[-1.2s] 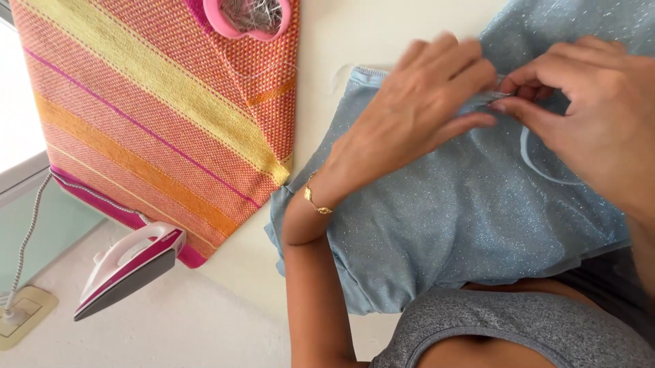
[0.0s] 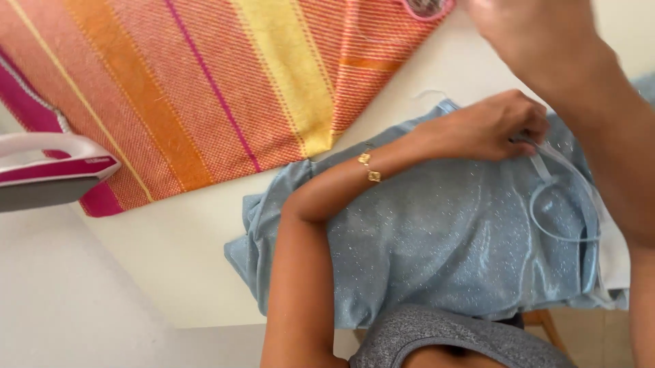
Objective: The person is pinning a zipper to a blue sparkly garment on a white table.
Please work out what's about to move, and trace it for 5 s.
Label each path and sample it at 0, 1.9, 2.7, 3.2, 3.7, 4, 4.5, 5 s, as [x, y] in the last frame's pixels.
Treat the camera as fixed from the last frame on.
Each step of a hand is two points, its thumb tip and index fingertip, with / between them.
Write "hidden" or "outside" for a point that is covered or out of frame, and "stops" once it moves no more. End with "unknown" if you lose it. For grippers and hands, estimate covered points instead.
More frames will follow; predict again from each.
blue sparkly garment: [440, 225] [459, 219] [487, 218] [486, 216] [485, 216] [490, 215] [496, 213] [495, 216]
left hand: [528, 150]/[521, 148] [539, 152]/[535, 149] [544, 141]/[536, 139] [543, 140]/[535, 139] [536, 145]/[535, 141] [538, 144]/[534, 142] [549, 146]/[547, 151] [549, 153]/[541, 161]

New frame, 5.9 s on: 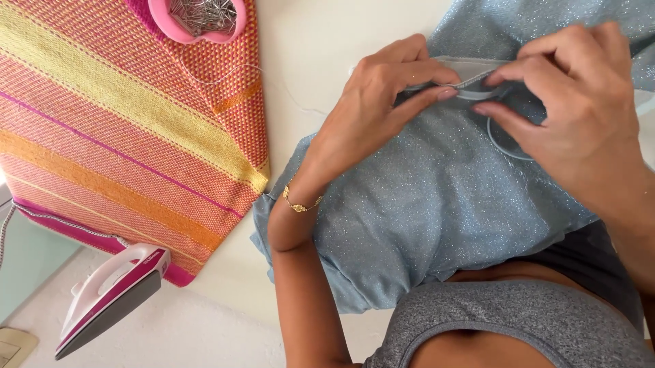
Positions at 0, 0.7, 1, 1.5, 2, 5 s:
blue sparkly garment: [450, 174] [462, 171] [464, 176] [468, 175] [468, 180] [384, 192]
left hand: [453, 86]/[459, 87] [451, 89]/[452, 83] [505, 104]/[484, 75] [495, 89]/[491, 77] [495, 87]/[500, 77] [324, 75]/[326, 68]
right hand: [474, 99]/[497, 75] [505, 84]/[530, 87] [501, 83]/[529, 83] [510, 77]/[550, 66] [515, 86]/[526, 71] outside

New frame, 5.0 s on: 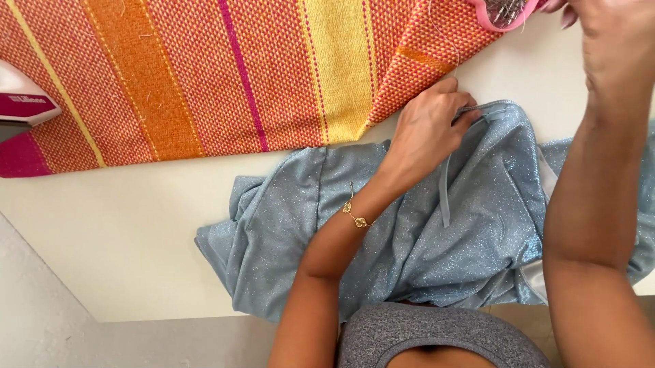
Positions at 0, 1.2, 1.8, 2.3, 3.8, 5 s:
blue sparkly garment: [435, 220] [464, 207] [455, 211] [456, 216] [480, 204] [478, 207]
left hand: [477, 112]/[468, 107] [482, 110]/[469, 108] [481, 112]/[471, 113] [485, 116]/[478, 110] [502, 127]/[502, 111] [487, 127]/[490, 118]
right hand: outside [491, 107]/[499, 107] [496, 109]/[489, 114] [495, 105]/[491, 111] [506, 115]/[508, 121] [493, 120]/[498, 125]

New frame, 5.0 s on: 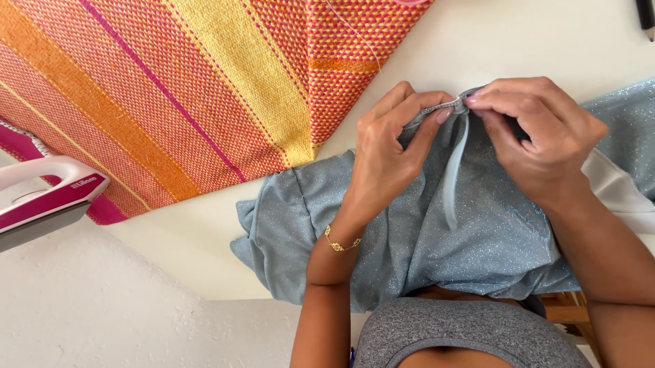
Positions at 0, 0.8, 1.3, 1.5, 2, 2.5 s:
blue sparkly garment: [450, 215] [453, 222] [428, 225] [413, 224] [411, 228] [417, 310]
left hand: [447, 113]/[451, 98] [447, 128]/[458, 114] [398, 150]/[395, 135] [357, 164]/[352, 162] [333, 191]/[329, 177] [294, 311]/[290, 302]
right hand: [470, 91]/[476, 98] [481, 117]/[483, 88] [505, 102]/[515, 114] [532, 103]/[542, 118] [627, 122]/[642, 121] [584, 289]/[587, 278]

